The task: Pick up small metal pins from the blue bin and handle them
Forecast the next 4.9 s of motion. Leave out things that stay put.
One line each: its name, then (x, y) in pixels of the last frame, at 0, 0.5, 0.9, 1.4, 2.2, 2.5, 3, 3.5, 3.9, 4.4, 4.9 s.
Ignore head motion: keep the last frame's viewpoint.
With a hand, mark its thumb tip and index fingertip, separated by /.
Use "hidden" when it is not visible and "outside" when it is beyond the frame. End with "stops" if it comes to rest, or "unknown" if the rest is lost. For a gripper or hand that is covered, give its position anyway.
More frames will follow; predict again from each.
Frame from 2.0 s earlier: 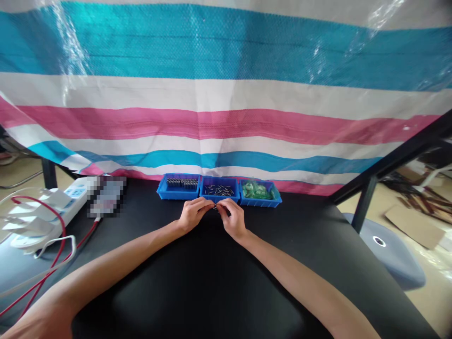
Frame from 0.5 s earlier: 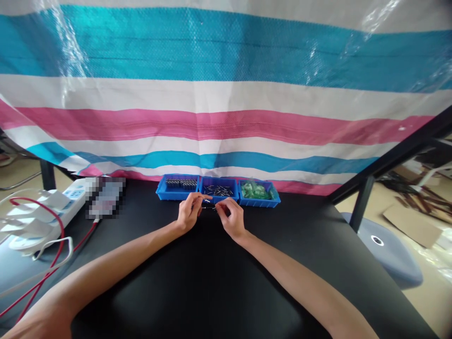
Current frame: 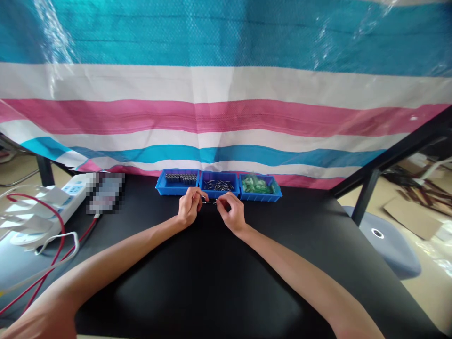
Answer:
left hand: (199, 194)/(202, 195) (198, 195)/(203, 192) (203, 196)/(206, 193) (205, 196)/(209, 191) (209, 198)/(210, 193) (209, 198)/(210, 192) (211, 199)/(211, 198) (211, 198)/(211, 196) (211, 198)/(213, 196) (211, 198)/(213, 196) (212, 198)/(211, 192)

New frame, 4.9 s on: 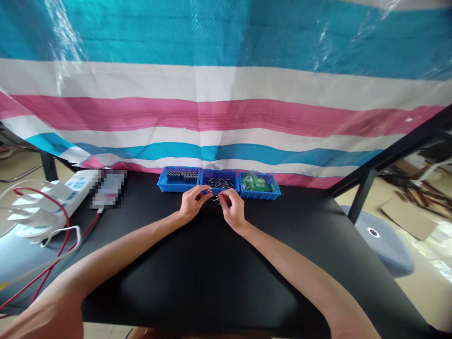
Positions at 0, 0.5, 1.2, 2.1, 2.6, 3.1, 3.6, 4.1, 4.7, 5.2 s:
right hand: (220, 196)/(218, 198) (217, 196)/(216, 198) (219, 196)/(216, 196) (216, 199)/(214, 199) (221, 198)/(218, 201) (216, 200)/(215, 207) (219, 198)/(215, 200) (217, 199)/(215, 203) (225, 190)/(223, 199) (224, 191)/(222, 199)

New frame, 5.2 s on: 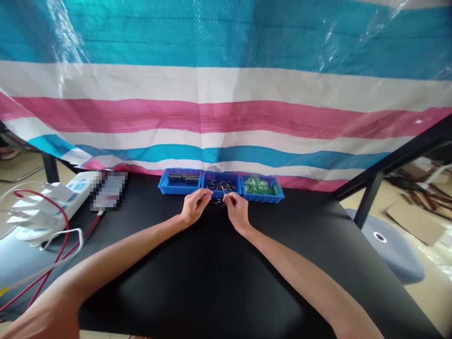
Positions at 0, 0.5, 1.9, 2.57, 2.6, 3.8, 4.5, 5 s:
small metal pin: (218, 191) (219, 191) (215, 200) (218, 197) (218, 197) (218, 200) stops
right hand: (226, 194)/(224, 202) (228, 193)/(223, 196) (218, 198)/(217, 203) (225, 195)/(221, 199) (224, 195)/(221, 199) (224, 198)/(220, 199) (219, 201)/(217, 204) (222, 199)/(219, 199)

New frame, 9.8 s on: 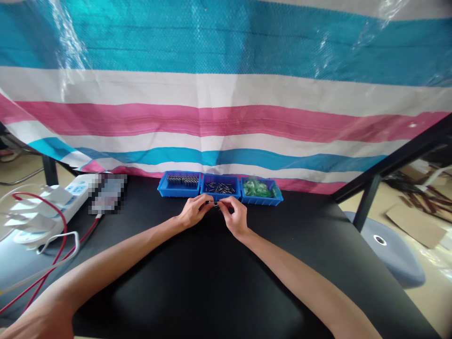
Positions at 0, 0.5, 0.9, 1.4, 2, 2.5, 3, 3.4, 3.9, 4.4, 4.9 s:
left hand: (213, 204)/(214, 202) (213, 203)/(211, 201) (212, 202)/(208, 202) (209, 201)/(210, 200) (208, 204)/(211, 201) (202, 199)/(204, 196) (207, 200)/(210, 196) (208, 201)/(211, 197) stops
right hand: (220, 203)/(219, 205) (221, 203)/(219, 205) (221, 203)/(220, 205) (221, 203)/(219, 204) (216, 204)/(215, 206) (217, 205)/(227, 218) (228, 206)/(235, 217) (221, 203)/(223, 207) (214, 209)/(217, 201) (220, 203)/(217, 199) (223, 202)/(220, 202)

